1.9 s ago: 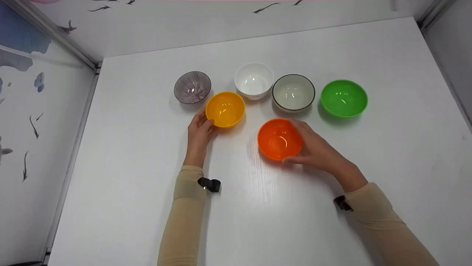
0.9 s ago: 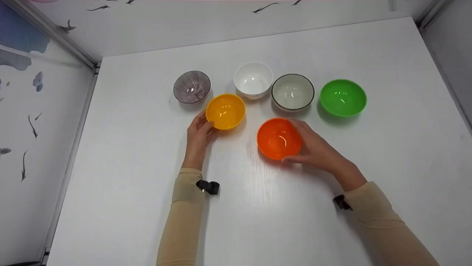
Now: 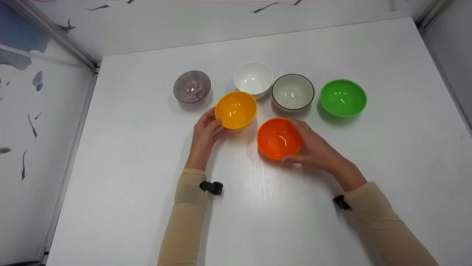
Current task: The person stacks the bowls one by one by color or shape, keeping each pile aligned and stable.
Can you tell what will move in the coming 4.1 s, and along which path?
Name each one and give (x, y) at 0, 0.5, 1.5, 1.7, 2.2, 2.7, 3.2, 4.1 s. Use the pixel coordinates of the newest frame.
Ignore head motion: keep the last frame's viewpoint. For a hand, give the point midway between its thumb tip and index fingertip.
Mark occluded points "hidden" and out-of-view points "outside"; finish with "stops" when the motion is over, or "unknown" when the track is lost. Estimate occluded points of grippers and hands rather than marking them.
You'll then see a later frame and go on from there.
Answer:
yellow plastic bowl: (236, 110) (241, 109) (257, 115) (260, 116) (265, 119) (268, 121) (271, 123) (276, 125)
left hand: (223, 114) (228, 113) (243, 117) (245, 117) (249, 119) (252, 121) unknown
right hand: (286, 140) (286, 140) (286, 140) (285, 140) (285, 140) (285, 140) (287, 139) (292, 130)

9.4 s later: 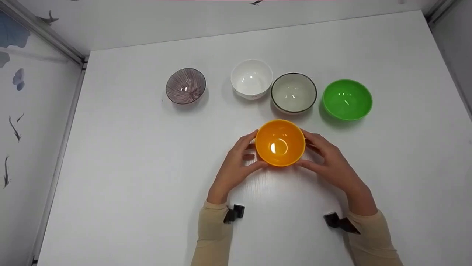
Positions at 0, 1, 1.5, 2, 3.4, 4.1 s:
left hand: (268, 147) (259, 145) (248, 142) (233, 135) (185, 118) (180, 108)

